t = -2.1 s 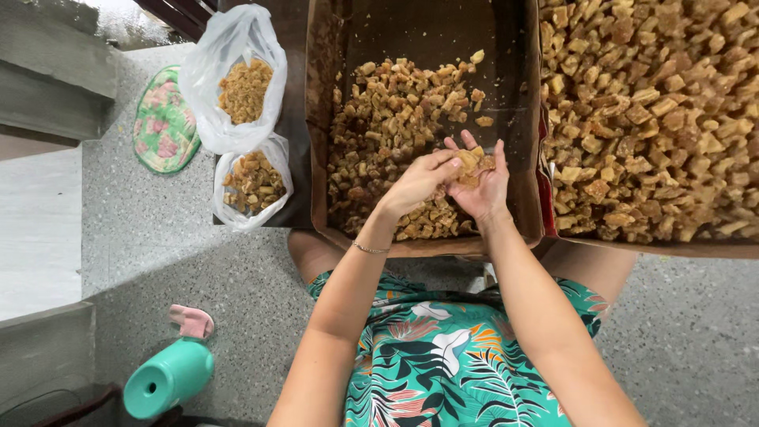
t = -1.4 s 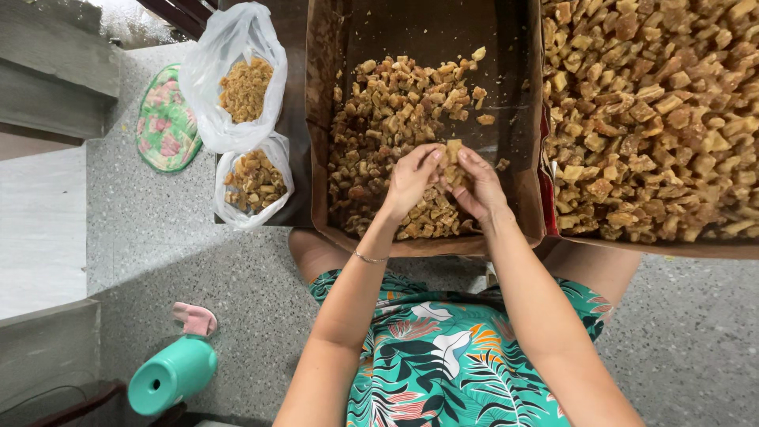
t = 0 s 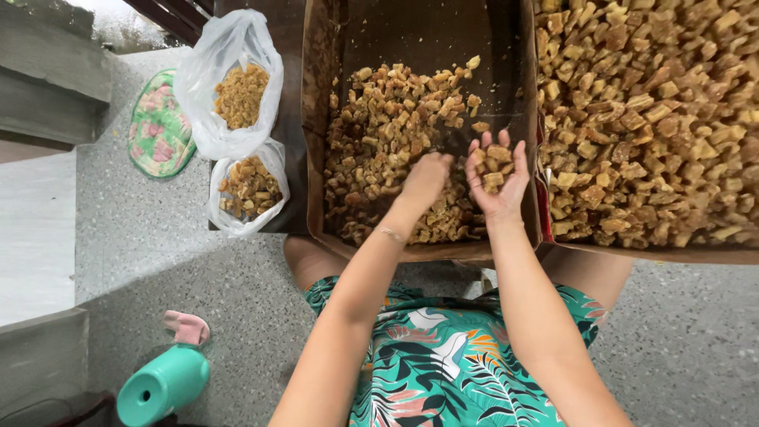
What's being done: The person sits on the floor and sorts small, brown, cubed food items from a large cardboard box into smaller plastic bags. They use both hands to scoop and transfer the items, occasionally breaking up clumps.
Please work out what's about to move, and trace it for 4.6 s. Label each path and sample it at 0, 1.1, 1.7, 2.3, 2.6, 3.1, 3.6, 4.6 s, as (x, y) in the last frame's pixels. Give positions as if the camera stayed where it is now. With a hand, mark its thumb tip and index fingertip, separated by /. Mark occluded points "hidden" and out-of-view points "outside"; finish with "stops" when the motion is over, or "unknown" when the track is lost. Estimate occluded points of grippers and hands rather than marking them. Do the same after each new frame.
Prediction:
handful of brown food cubes: (493, 166) (464, 174) (485, 165) (479, 165) (469, 169) (465, 174) (468, 173) hidden
left hand: (449, 169)/(451, 161) (426, 147)/(438, 140) (407, 148)/(410, 129) (387, 178)/(390, 164) (389, 171)/(405, 160) (445, 170)/(454, 151) (453, 137)/(462, 121) (413, 206)/(406, 183)
right hand: (522, 142)/(505, 136) (473, 146)/(456, 146) (502, 140)/(484, 137) (506, 140)/(484, 135) (495, 141)/(470, 132) (481, 141)/(455, 136) (491, 143)/(455, 139) (730, 26)/(704, 30)

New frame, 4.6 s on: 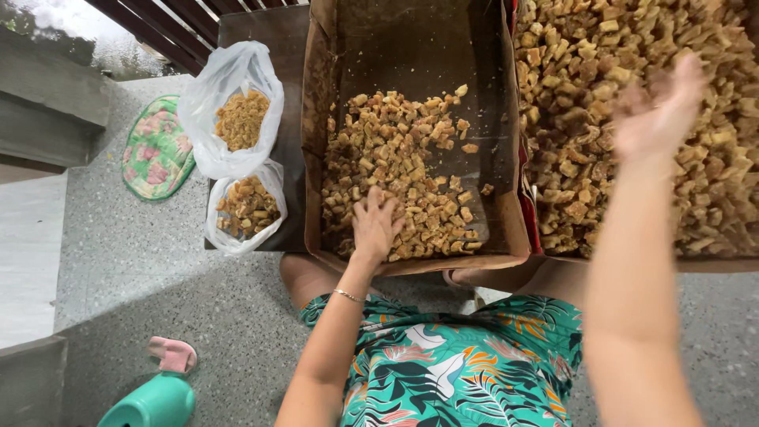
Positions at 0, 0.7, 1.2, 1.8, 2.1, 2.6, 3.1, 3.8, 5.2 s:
handful of brown food cubes: hidden hidden (441, 190) (448, 191) (453, 190) (475, 184) (473, 186) (454, 191) (459, 185)
left hand: (404, 223)/(397, 201) (392, 186)/(390, 176) (420, 192)/(425, 159) (435, 194)/(442, 158) (431, 196)/(436, 188) (417, 180)/(422, 168) (395, 207)/(395, 190) (443, 164)/(448, 145) (382, 201)/(383, 199)
right hand: (683, 58)/(662, 62) (468, 167)/(455, 165) (468, 165)/(439, 160) (466, 165)/(437, 163) (463, 168)/(436, 162) (491, 165)/(474, 154) (489, 167)/(476, 159) (479, 163)/(445, 156) (481, 164)/(459, 154)

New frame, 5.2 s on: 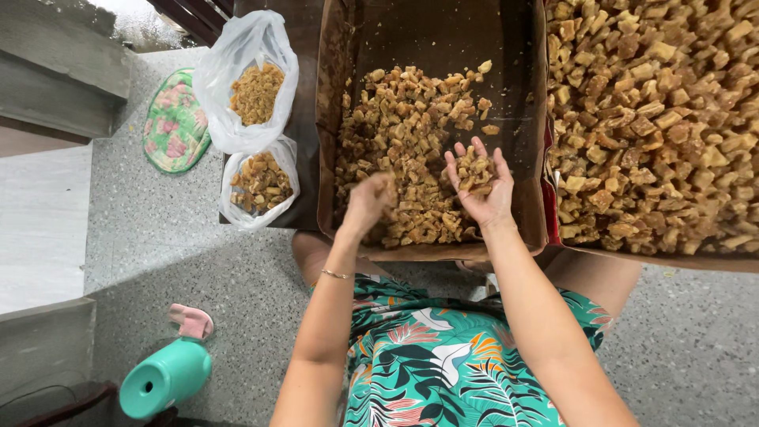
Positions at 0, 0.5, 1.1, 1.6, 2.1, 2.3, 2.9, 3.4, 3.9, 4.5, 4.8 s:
handful of brown food cubes: (474, 171) (473, 176) (469, 175) (504, 166) outside hidden hidden hidden hidden hidden hidden
handful of brown food cubes: hidden hidden hidden hidden hidden hidden hidden (458, 180) (461, 179) (476, 178) (468, 183)
left hand: (394, 184)/(395, 182) (460, 173)/(478, 149) (448, 140)/(461, 123) (420, 176)/(416, 154) (402, 179)/(393, 153) (413, 168)/(394, 133) (406, 188)/(405, 161) (449, 167)/(455, 158) (454, 157)/(465, 136) (406, 121)/(405, 107) (421, 138)/(420, 123)
right hand: (499, 149)/(476, 138) (496, 150)/(466, 141) (494, 150)/(468, 142) (537, 140)/(513, 147) outside outside/(740, 60) (487, 159)/(479, 159) (487, 152)/(449, 150) (494, 153)/(454, 150) (490, 155)/(474, 162) (494, 160)/(469, 162)

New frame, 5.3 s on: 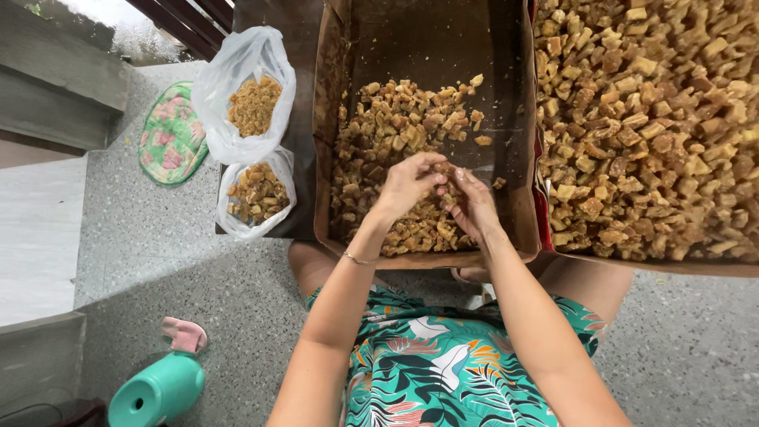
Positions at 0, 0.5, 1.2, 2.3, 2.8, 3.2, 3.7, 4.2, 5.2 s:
handful of brown food cubes: (449, 186) (455, 193) (463, 190) (456, 186) (453, 191) (452, 193) (453, 190) (459, 194) (471, 185)
left hand: (439, 176)/(443, 157) (441, 168)/(443, 160) (413, 126)/(415, 108) (430, 181)/(435, 181) (439, 173)/(443, 174) (446, 181)/(445, 173) (446, 193)/(449, 164) (455, 189)/(455, 169) (443, 194)/(472, 154)
right hand: (460, 170)/(445, 168) (460, 172)/(448, 173) (476, 167)/(465, 170) (484, 162)/(457, 157) (455, 178)/(452, 165) (456, 179)/(453, 168) (460, 172)/(458, 168) (467, 172)/(461, 168) (492, 166)/(469, 151)

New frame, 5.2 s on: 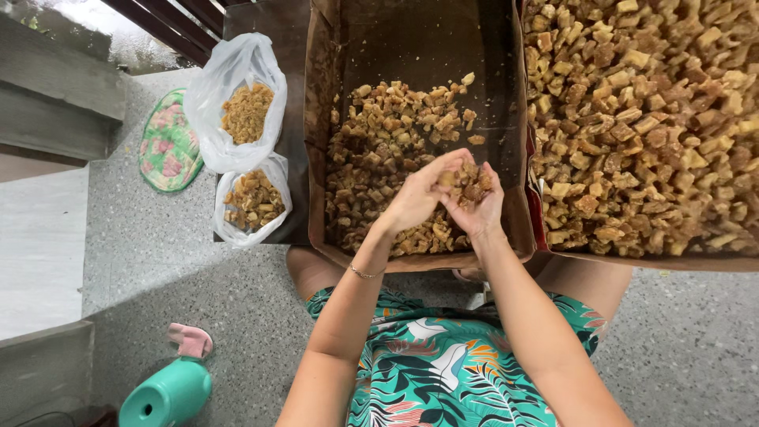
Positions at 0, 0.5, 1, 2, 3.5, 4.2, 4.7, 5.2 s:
handful of brown food cubes: (466, 184) (494, 173) hidden hidden hidden hidden hidden hidden
left hand: (437, 195)/(465, 153) (388, 179)/(389, 157) (418, 204)/(420, 187) (431, 185)/(447, 147) (442, 172)/(453, 148) (430, 141)/(447, 130) (453, 180)/(462, 174) (404, 171)/(406, 155)
right hand: (487, 164)/(464, 150) (516, 148)/(495, 151) (662, 103)/(716, 80) (480, 155)/(445, 153) (486, 155)/(453, 150) (495, 156)/(452, 145) (488, 156)/(442, 163) (481, 160)/(475, 150)

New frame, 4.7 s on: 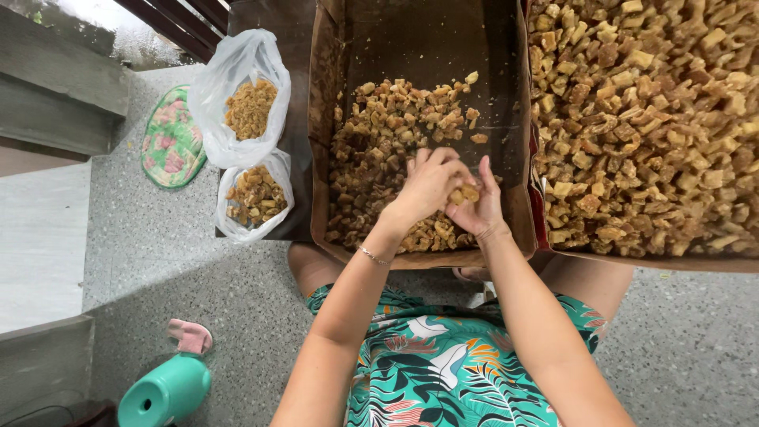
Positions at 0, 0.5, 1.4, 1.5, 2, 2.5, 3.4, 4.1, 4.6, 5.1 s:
handful of brown food cubes: (465, 193) (471, 179) (469, 183) (466, 183) (467, 183) (465, 188) (468, 185) hidden hidden hidden
left hand: (455, 180)/(464, 174) (406, 171)/(408, 154) (405, 189)/(410, 171) (429, 183)/(434, 161) (452, 162)/(457, 143) (462, 151)/(470, 144) (394, 165)/(394, 157) (462, 184)/(453, 160) (384, 190)/(380, 178) (456, 176)/(459, 152)
right hand: (490, 157)/(444, 163) (483, 160)/(477, 151) (490, 166)/(467, 151) (491, 165)/(462, 151) (501, 158)/(461, 150) (488, 160)/(455, 154) (498, 156)/(470, 152) (696, 92)/(735, 84) (471, 161)/(466, 157) (490, 158)/(451, 156)

